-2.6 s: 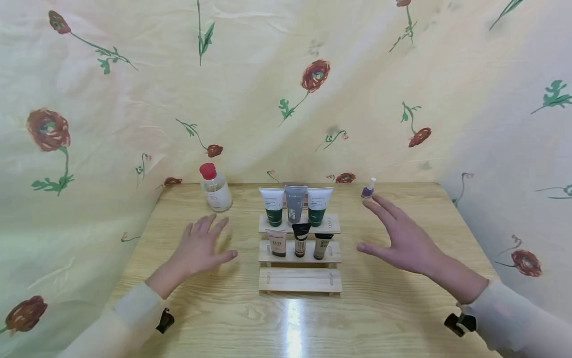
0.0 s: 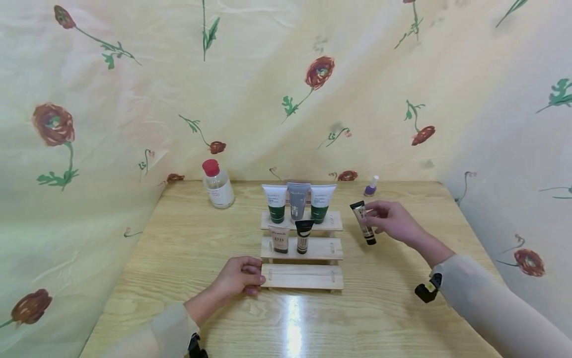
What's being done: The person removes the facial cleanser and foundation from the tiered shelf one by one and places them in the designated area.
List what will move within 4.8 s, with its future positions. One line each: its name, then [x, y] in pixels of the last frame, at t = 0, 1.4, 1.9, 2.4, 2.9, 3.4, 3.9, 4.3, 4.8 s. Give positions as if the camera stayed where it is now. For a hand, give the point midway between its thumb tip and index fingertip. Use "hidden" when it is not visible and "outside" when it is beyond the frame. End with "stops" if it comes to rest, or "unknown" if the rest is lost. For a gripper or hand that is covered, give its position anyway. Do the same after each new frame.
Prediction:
black and beige foundation tube: [303, 237] [303, 237] [303, 237] [303, 237] [303, 237] [306, 235] [352, 213] [379, 213] [383, 224]
right hand: [372, 216] [375, 216] [357, 221] [321, 239] [314, 238] [316, 236] [359, 209] [389, 206] [389, 215]

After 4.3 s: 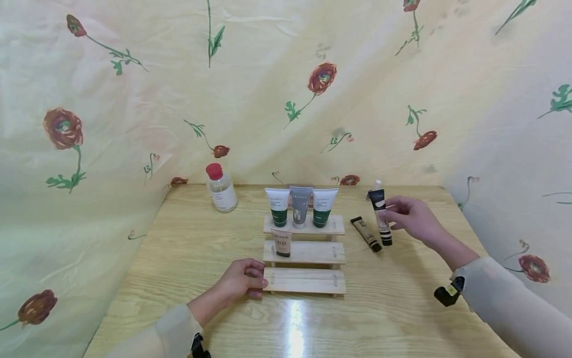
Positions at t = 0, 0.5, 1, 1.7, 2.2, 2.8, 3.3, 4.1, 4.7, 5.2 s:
black and beige foundation tube: [381, 217] [385, 228] [381, 231] stops
pink BB cream tube: [282, 243] [282, 243] [282, 243] [282, 243] [282, 243] [282, 243] [283, 243] [290, 240] [363, 223] [399, 220]
right hand: [391, 210] [391, 219] [389, 222] [390, 215] [344, 231] [301, 242] [295, 244] [305, 240] [376, 216] [411, 213]

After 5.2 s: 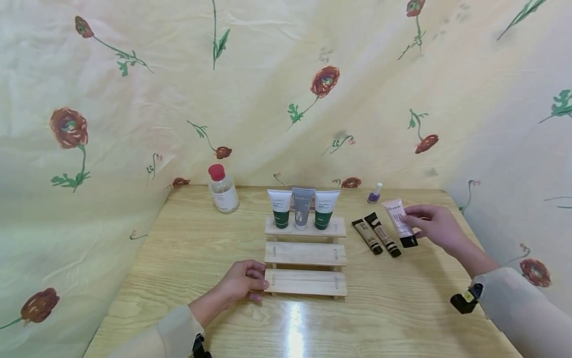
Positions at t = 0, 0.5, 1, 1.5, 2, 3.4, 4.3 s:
pink BB cream tube: [400, 223] [404, 235] stops
white and green cleanser tube: [324, 209] [324, 209] [324, 209] [324, 209] [324, 209] [325, 209] [362, 220]
right hand: [412, 216] [412, 226] [412, 227] [415, 223] [389, 206] [336, 209] [373, 219]

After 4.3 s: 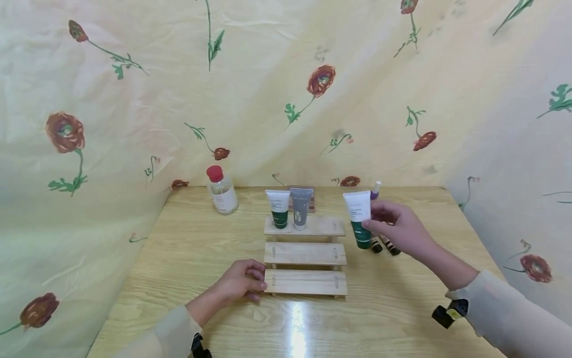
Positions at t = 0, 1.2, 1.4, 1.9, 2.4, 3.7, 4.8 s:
white and green cleanser tube: [360, 219] [373, 279] stops
grey cleanser tube: [300, 208] [300, 208] [300, 208] [300, 208] [300, 208] [300, 208] [326, 207]
right hand: [372, 217] [385, 272] [384, 273] [386, 275] [379, 243] [311, 209] [337, 207]

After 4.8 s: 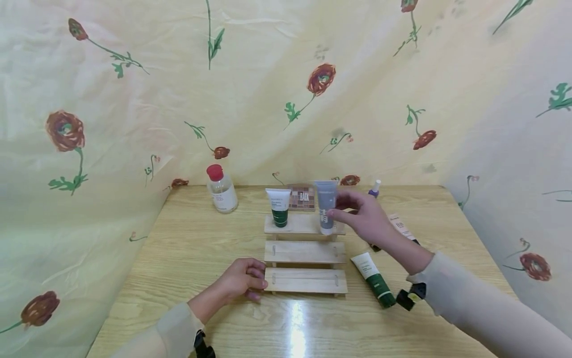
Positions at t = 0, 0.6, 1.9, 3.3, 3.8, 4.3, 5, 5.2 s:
grey cleanser tube: [326, 206] [388, 243] [403, 284] stops
right hand: [337, 205] [398, 239] [411, 277] [354, 220] [306, 209] [292, 207] [292, 206] [296, 203]

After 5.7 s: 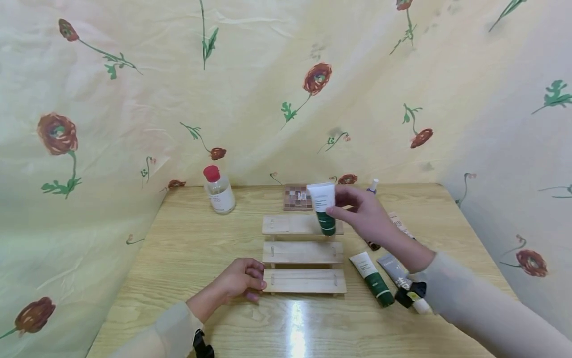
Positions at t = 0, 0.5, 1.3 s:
white and green cleanser tube: [324, 208] [387, 228] [427, 275]
right hand: [336, 203] [399, 221] [437, 265]

